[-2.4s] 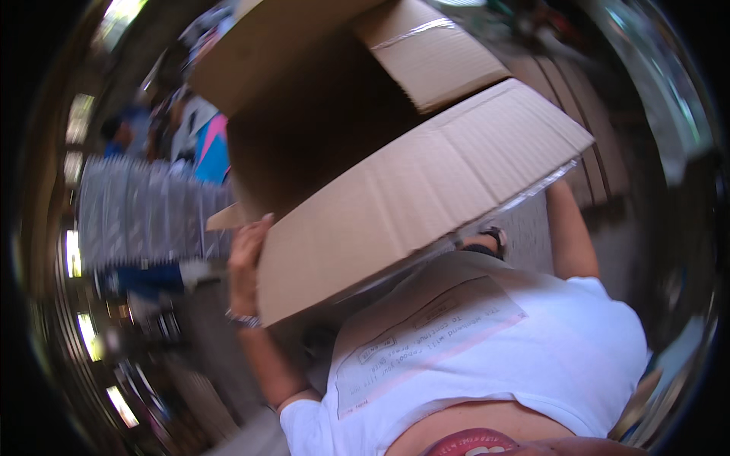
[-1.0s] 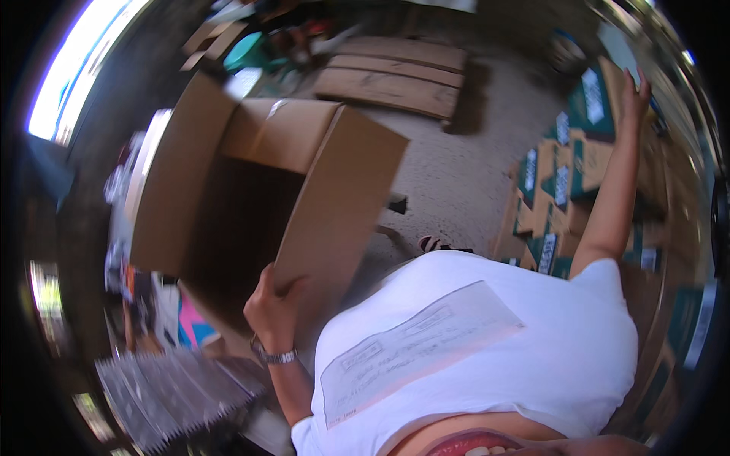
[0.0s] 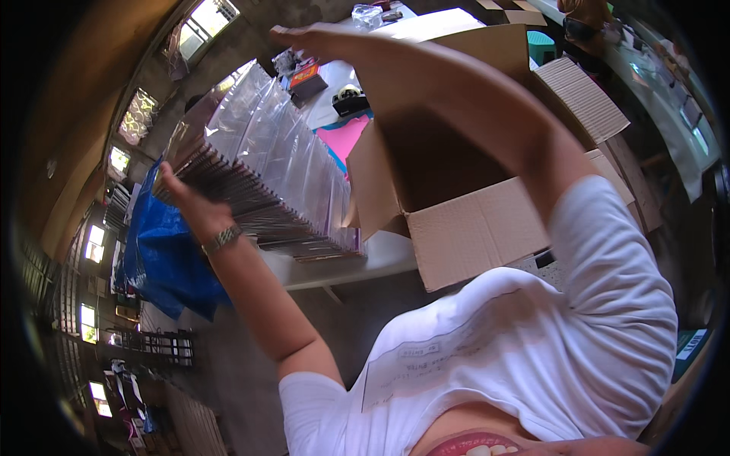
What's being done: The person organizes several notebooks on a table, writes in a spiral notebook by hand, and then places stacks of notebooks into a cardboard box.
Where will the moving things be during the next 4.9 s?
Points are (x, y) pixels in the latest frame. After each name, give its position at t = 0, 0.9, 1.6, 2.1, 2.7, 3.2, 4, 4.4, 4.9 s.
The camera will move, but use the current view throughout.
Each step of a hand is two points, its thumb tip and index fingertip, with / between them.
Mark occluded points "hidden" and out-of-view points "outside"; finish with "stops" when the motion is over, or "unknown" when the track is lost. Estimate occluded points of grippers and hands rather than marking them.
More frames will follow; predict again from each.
wrapped pack of maroon notebooks: (205, 131) (406, 36) (460, 178) (460, 178) (460, 178) (460, 178) hidden hidden hidden
wrapped pack of maroon notebooks: (226, 139) (279, 144) (329, 105) (522, 88) hidden hidden (532, 153) (532, 153) hidden
wrapped pack of maroon notebooks: hidden hidden hidden (289, 125) (272, 133) (323, 180) (456, 172) stops
wrapped pack of maroon notebooks: hidden hidden hidden hidden (295, 164) (367, 218) (361, 115) (521, 73) (513, 151)
left hand: (159, 171)/(176, 158) (241, 237)/(249, 198) (286, 190)/(268, 162) (361, 127)/(316, 104) (237, 160)/(260, 151) (263, 252)/(281, 221) (323, 172)/(324, 145) (358, 133)/(305, 106) (264, 204)/(275, 198)
right hand: (278, 44)/(291, 52) (382, 10)/(384, 21) (481, 134)/(479, 135) (518, 76)/(516, 28) (329, 81)/(336, 96) (393, 88)/(380, 118) (481, 97)/(476, 91) (530, 57)/outside (387, 102)/(380, 95)

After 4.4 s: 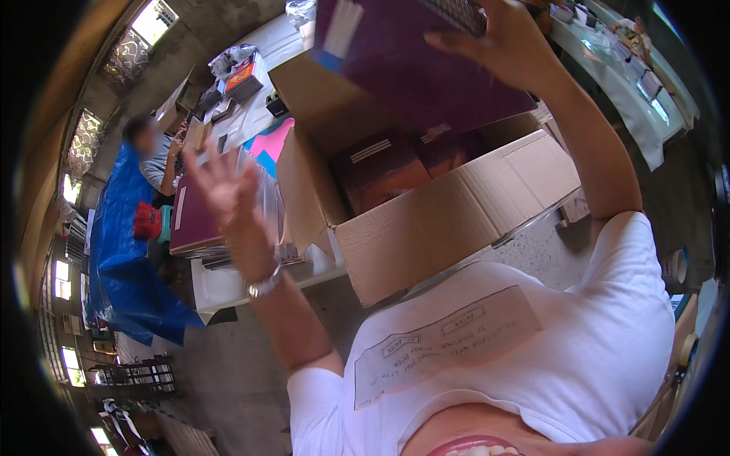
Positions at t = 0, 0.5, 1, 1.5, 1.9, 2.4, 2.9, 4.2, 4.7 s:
wrapped pack of maroon notebooks: (422, 63) (431, 147) (431, 147) (431, 147) hidden hidden hidden hidden hidden
wrapped pack of maroon notebooks: (200, 211) (200, 211) (199, 216) (268, 129) (520, 59) (463, 95) (433, 123) stops
wrapped pack of maroon notebooks: hidden (241, 226) (245, 226) (191, 179) (392, 101) (366, 160) stops
wrapped pack of maroon notebooks: hidden hidden hidden (238, 223) (238, 223) (238, 223) (238, 223) (256, 221) (213, 225)
wrapped pack of maroon notebooks: hidden hidden hidden hidden hidden hidden hidden (291, 253) (209, 281)
left hand: (248, 168)/(199, 145) (191, 242)/(203, 231) (212, 256)/(221, 242) (200, 244)/(207, 212) (312, 146)/(327, 123) (321, 166)/(330, 134) (224, 254)/(218, 238) (238, 244)/(248, 237) (210, 309)/(212, 285)
right hand: (433, 42)/outside (294, 114)/(286, 107) (218, 181)/(236, 150) (207, 78)/(258, 37) (495, 49)/(509, 14) (478, 59)/(484, 28) (350, 134)/(355, 125) (249, 182)/(263, 168) (191, 246)/(204, 198)

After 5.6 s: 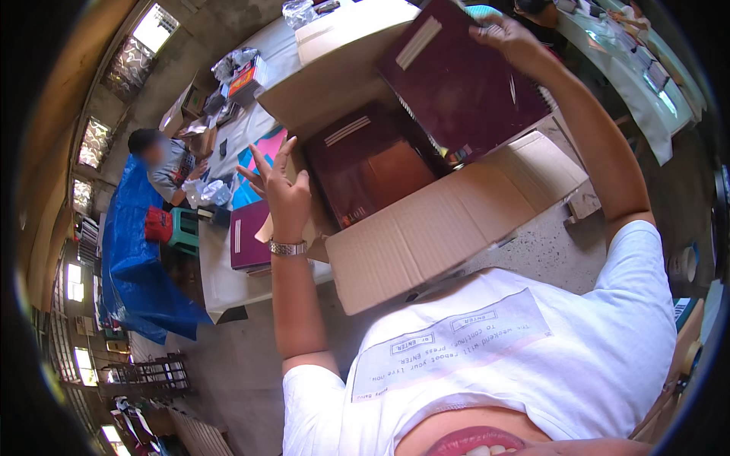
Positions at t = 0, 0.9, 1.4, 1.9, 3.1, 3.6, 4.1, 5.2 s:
open cardboard box: (411, 160) (411, 160) (411, 160) (411, 160) (386, 150) (410, 145) (415, 156) (410, 169)
wrapped pack of maroon notebooks: (462, 82) (428, 121) (428, 121) hidden hidden hidden hidden hidden
wrapped pack of maroon notebooks: (251, 234) (268, 238) (279, 281) (216, 241) (475, 117) stops
wrapped pack of maroon notebooks: hidden (295, 262) (253, 276) (193, 294) (340, 163) stops
left hand: (301, 171)/(291, 140) (268, 253)/(259, 276) (272, 312)/(277, 303) (214, 332)/(207, 296) (289, 282)/(282, 278) (248, 188)/(286, 166) (433, 167)/(409, 128) (341, 340)/(339, 338)
right hand: (469, 31)/(478, 18) (273, 198)/(287, 188) (255, 255)/(267, 239) (185, 235)/(189, 199) (498, 86)/(502, 80) (489, 25)/(466, 20) (372, 23)/(370, 21) (401, 100)/(409, 97)

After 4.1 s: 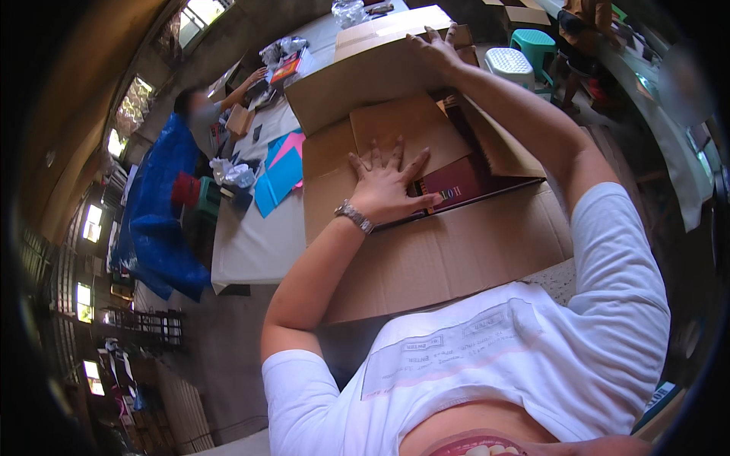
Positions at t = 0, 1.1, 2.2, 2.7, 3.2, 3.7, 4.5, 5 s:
open cardboard box: (428, 182) (411, 198) (412, 189) (404, 193) (406, 189) (434, 197) (579, 273) (579, 273)
left hand: (436, 202)/(423, 155) (306, 344)/(305, 341) (298, 140)/(296, 146) (354, 206)/(357, 181) (411, 167)/(368, 161) (531, 264)/(469, 245) unknown
right hand: (407, 37)/(409, 33) (420, 125)/(431, 122) (367, 136)/(352, 134) (447, 214)/(434, 200) (391, 112)/(375, 80) (407, 96)/(392, 70) unknown

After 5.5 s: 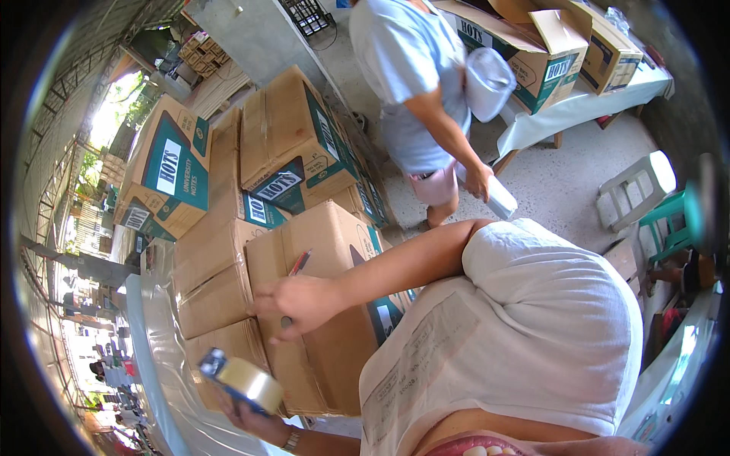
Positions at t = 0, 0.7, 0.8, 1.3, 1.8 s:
open cardboard box: (525, 51) (525, 51) (525, 51) (520, 22) (514, 41)
blue packing tape dispenser: (242, 382) (349, 126) (364, 110) (584, 33) (573, 10)
left hand: (243, 393)/(214, 386) (276, 156)/(257, 122) (288, 139)/(273, 107) (470, 2)/outside (518, 22)/(510, 14)
right hand: (284, 343)/(263, 309) (346, 130)/(337, 115) (362, 114)/(354, 99) (576, 27)/(567, 20) (575, 14)/(586, 16)

